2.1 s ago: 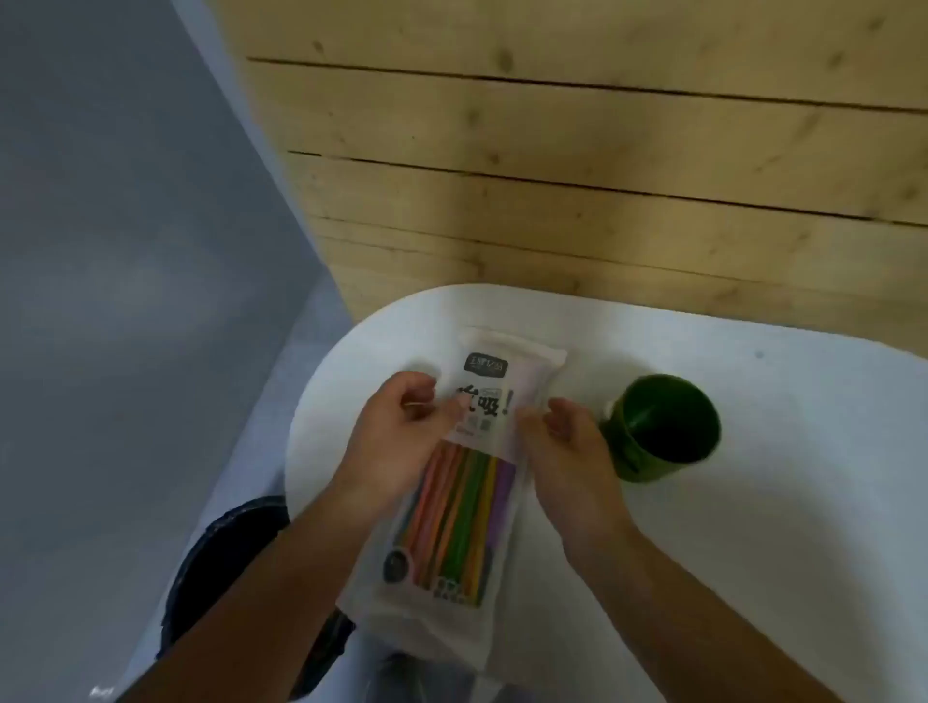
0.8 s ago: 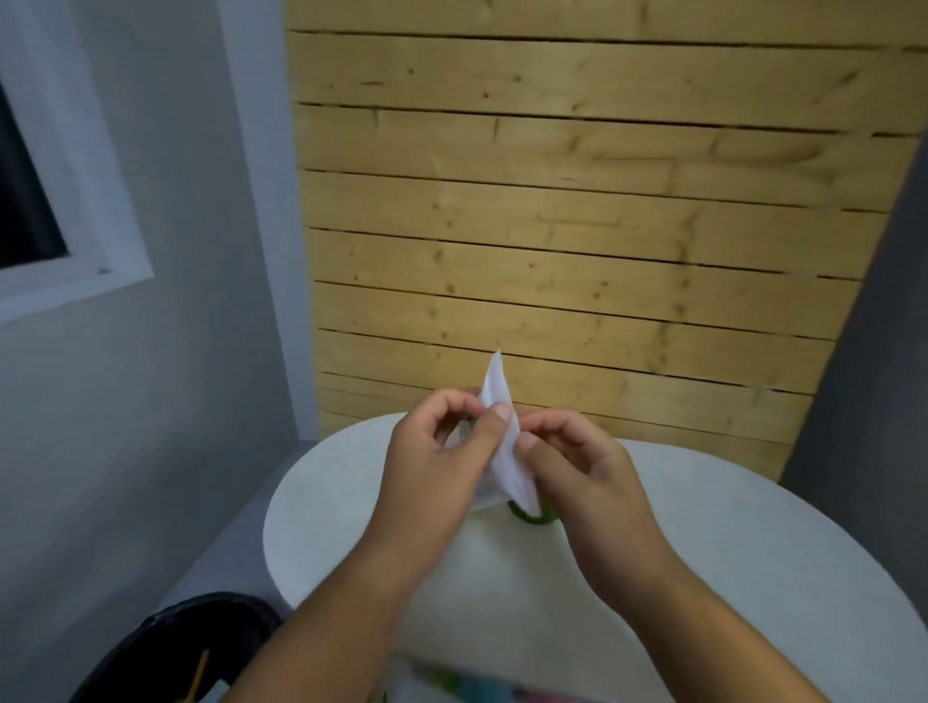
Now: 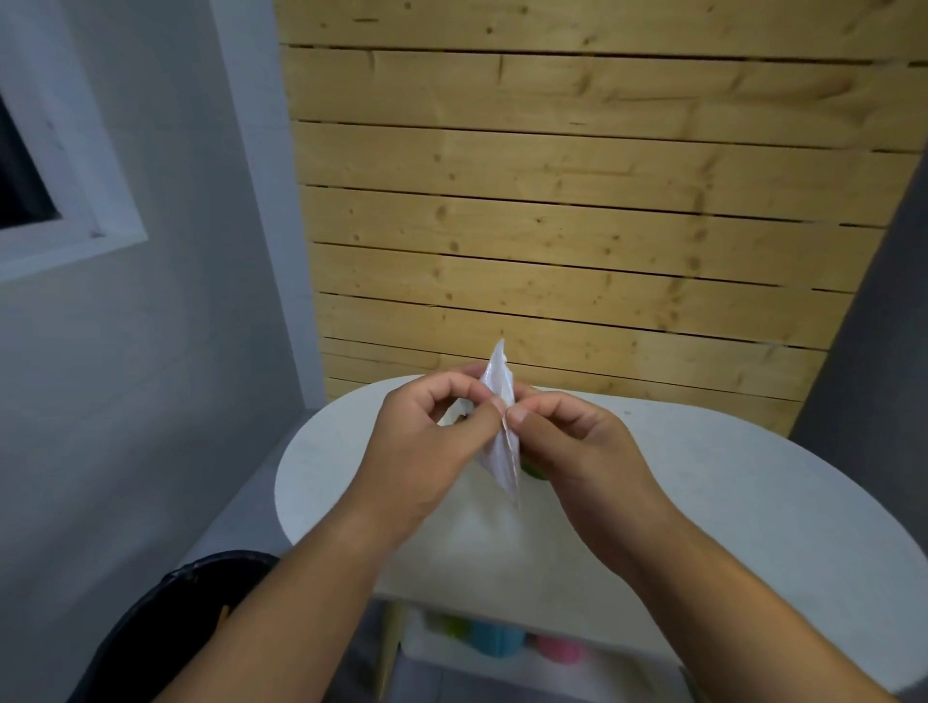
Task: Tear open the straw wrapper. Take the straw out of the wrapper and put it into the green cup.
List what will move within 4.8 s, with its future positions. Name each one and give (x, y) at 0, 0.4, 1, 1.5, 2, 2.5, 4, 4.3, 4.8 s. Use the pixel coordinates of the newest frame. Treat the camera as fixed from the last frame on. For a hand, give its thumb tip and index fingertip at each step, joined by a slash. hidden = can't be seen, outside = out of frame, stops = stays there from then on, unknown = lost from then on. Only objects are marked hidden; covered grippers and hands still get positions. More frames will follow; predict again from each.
white plastic straw package: (497, 428) (497, 427) (509, 416) (496, 412) (433, 393) (435, 345) (367, 408) (378, 411) (371, 416)
left hand: (496, 407)/(503, 412) (499, 397)/(513, 403) (496, 404)/(501, 418) (467, 399)/(486, 446) (439, 356)/(451, 355) (525, 368)/(499, 343) (427, 385)/(430, 377) (438, 388)/(438, 381) (424, 389)/(426, 384)
right hand: (508, 414)/(493, 426) (511, 414)/(492, 428) (541, 395)/(536, 397) (569, 383)/(556, 386) (610, 406)/(564, 409) (587, 423)/(541, 418) (584, 385)/(563, 399) (581, 371)/(553, 372) (582, 350)/(561, 359)

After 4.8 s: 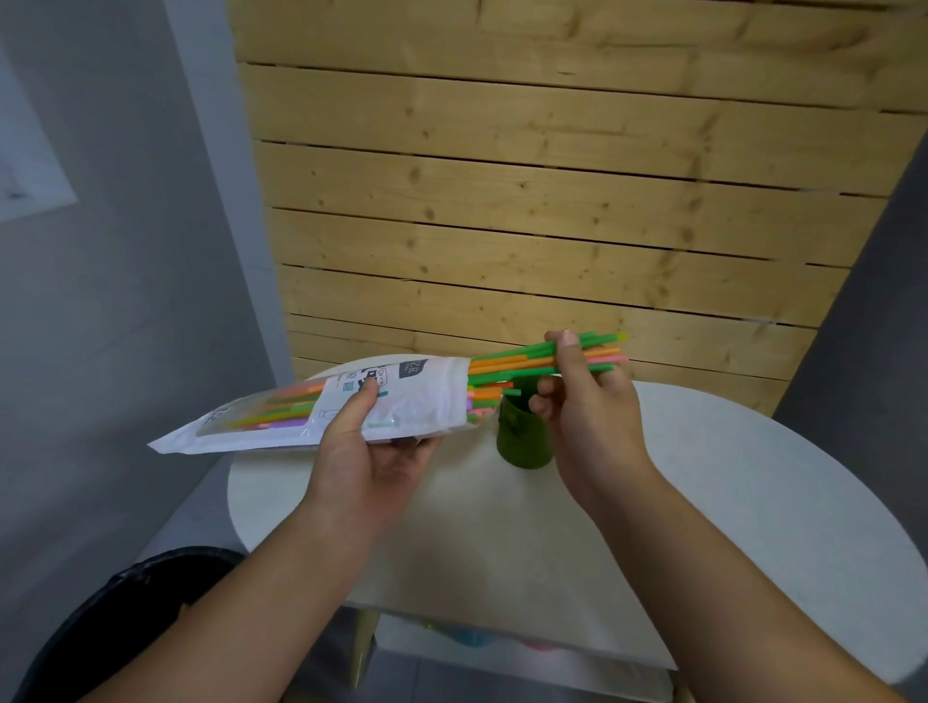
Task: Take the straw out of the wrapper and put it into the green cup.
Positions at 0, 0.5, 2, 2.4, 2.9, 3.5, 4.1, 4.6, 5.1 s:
bunch of green, orange and pink straws: (515, 362) (586, 328) (640, 356) (599, 361) (615, 358) stops
bunch of green and orange straws: hidden hidden hidden hidden (516, 396) (520, 395) (539, 395) (569, 374) (607, 366)
right hand: (569, 331)/(545, 342) (648, 299)/(616, 318) (686, 310)/(667, 339) (602, 344)/(605, 355) (537, 382)/(536, 381) (552, 399)/(549, 395) (535, 376)/(519, 395) (606, 347)/(585, 363) (663, 335)/(643, 346)

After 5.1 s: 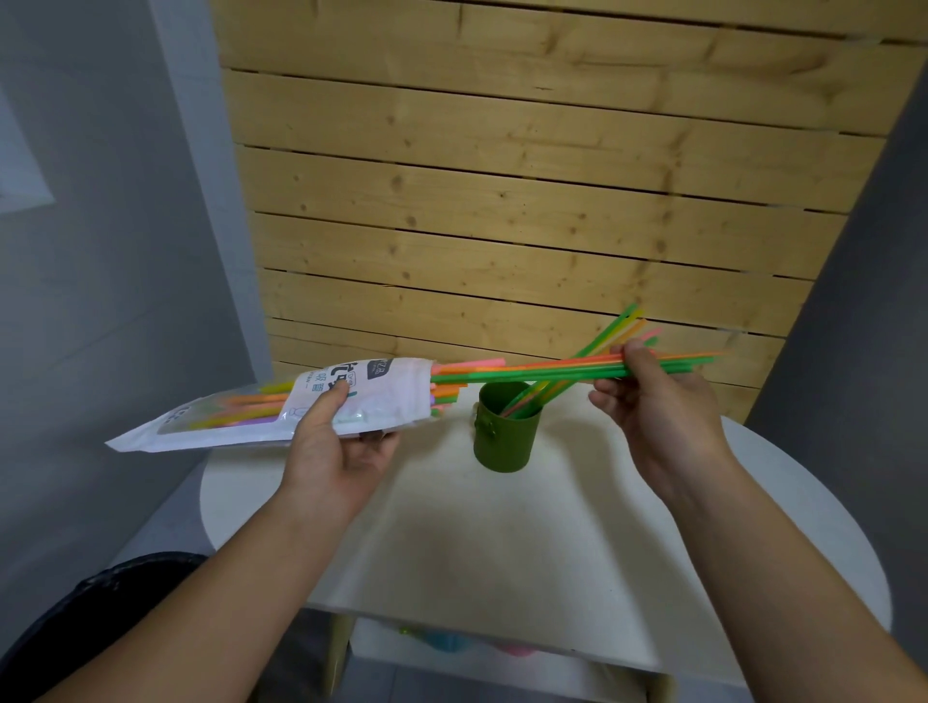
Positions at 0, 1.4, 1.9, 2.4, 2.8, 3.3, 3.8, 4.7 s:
white plastic straw package: (290, 407) (282, 409) (286, 407) (296, 397) (316, 388) (301, 397) (302, 396) (308, 411)
bunch of green and orange straws: (573, 370) (624, 365) (559, 356) stops
bunch of pink, blue and orange straws: hidden hidden hidden (478, 380) (498, 422) (504, 398) (502, 399) (505, 381)
left hand: (360, 376)/(361, 372) (355, 379)/(356, 376) (360, 378)/(357, 374) (371, 372)/(371, 364) (399, 380)/(397, 361) (382, 379)/(383, 363) (382, 380)/(379, 365) (380, 386)/(382, 375)
right hand: (628, 341)/(609, 351) (690, 323)/(666, 343) (583, 334)/(584, 347) (565, 368)/(570, 399) (499, 399)/(489, 405) (534, 395)/(529, 390) (533, 409)/(522, 400) (535, 360)/(514, 360)

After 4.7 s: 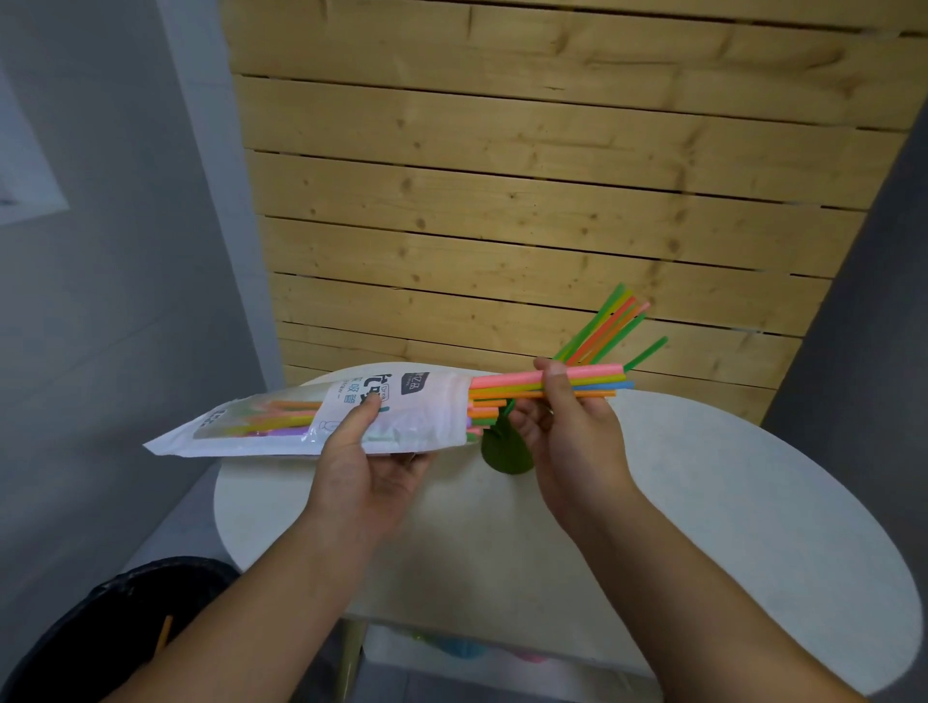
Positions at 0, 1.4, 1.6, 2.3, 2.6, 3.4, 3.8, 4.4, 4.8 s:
white plastic straw package: (322, 416) (295, 419) (295, 414) (313, 408) (331, 403) (333, 408) (326, 406) (326, 414) (306, 410)
bunch of pink, blue and orange straws: (522, 384) (630, 385) (604, 374) (606, 365) stops
bunch of yellow, green and orange straws: hidden (462, 385) (466, 386) (487, 394) (518, 403) (531, 408) (530, 406) (538, 379) (615, 362)
left hand: (394, 390)/(396, 378) (364, 384)/(367, 377) (366, 383)/(366, 378) (386, 383)/(385, 372) (407, 383)/(408, 369) (411, 392)/(404, 378) (402, 384)/(400, 369) (396, 391)/(395, 378) (378, 380)/(380, 373)
right hand: (551, 363)/(530, 363) (671, 351)/(641, 376) (618, 341)/(609, 376) (574, 386)/(591, 395) (545, 389)/(529, 407) (568, 386)/(555, 394) (541, 385)/(504, 415) (578, 356)/(544, 378) (685, 338)/(654, 354)

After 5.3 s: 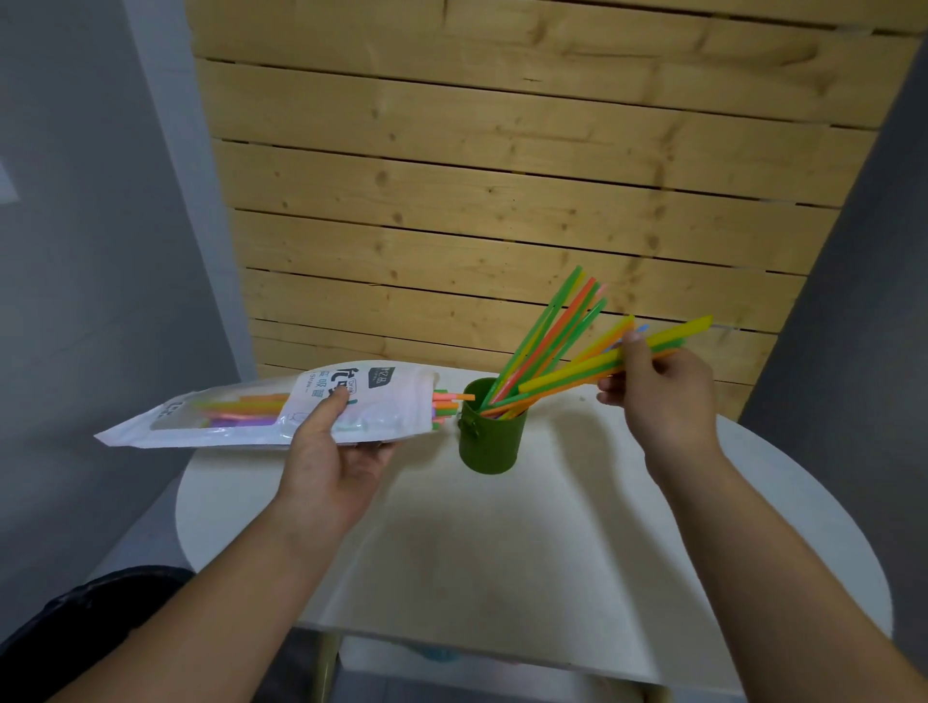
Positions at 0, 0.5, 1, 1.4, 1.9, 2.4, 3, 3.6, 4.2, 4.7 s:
white plastic straw package: (283, 409) (292, 410) (296, 409) (301, 408) (301, 408) (293, 407) (307, 410) (285, 419) (272, 427) (271, 425)
bunch of yellow, green and orange straws: (597, 367) (554, 369) (550, 368) (553, 358) stops
bunch of pink and orange straws: hidden hidden hidden (479, 416) (484, 418) (487, 407) (497, 393) (505, 378) (598, 370) (583, 376)
left hand: (361, 382)/(360, 374) (368, 388)/(370, 378) (375, 392)/(376, 381) (381, 390)/(379, 379) (385, 391)/(383, 378) (377, 387)/(369, 374) (385, 393)/(385, 379) (365, 394)/(360, 387) (347, 400)/(343, 393) (348, 398)/(345, 390)
right hand: (638, 329)/(607, 366) (531, 364)/(537, 373) (543, 363)/(546, 368) (530, 380)/(519, 414) (496, 411)/(490, 416) (514, 373)/(500, 401) (508, 379)/(485, 376) (561, 350)/(540, 364) (684, 340)/(654, 351) (637, 331)/(613, 357)

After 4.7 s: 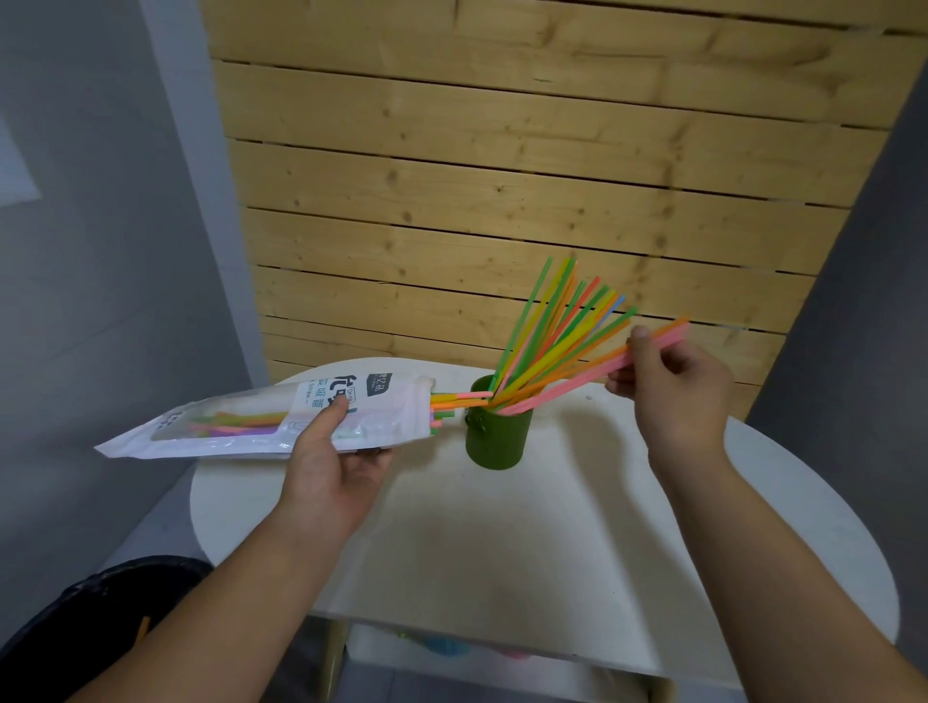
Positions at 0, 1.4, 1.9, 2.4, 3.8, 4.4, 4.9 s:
white plastic straw package: (284, 417) (304, 409) (299, 411) (302, 409) (287, 419) (269, 424) (256, 426)
bunch of green, orange, pink and yellow straws: hidden (487, 407) (491, 402) (502, 396) (531, 372) (570, 374) (619, 379)
left hand: (359, 391)/(356, 384) (384, 390)/(378, 375) (380, 392)/(372, 377) (380, 391)/(376, 376) (360, 392)/(358, 380) (341, 391)/(340, 381) (329, 390)/(327, 382)
right hand: (645, 328)/(621, 354) (508, 397)/(505, 394) (536, 370)/(510, 393) (514, 377)/(489, 391) (588, 337)/(555, 360) (652, 346)/(624, 366) (707, 353)/(680, 370)

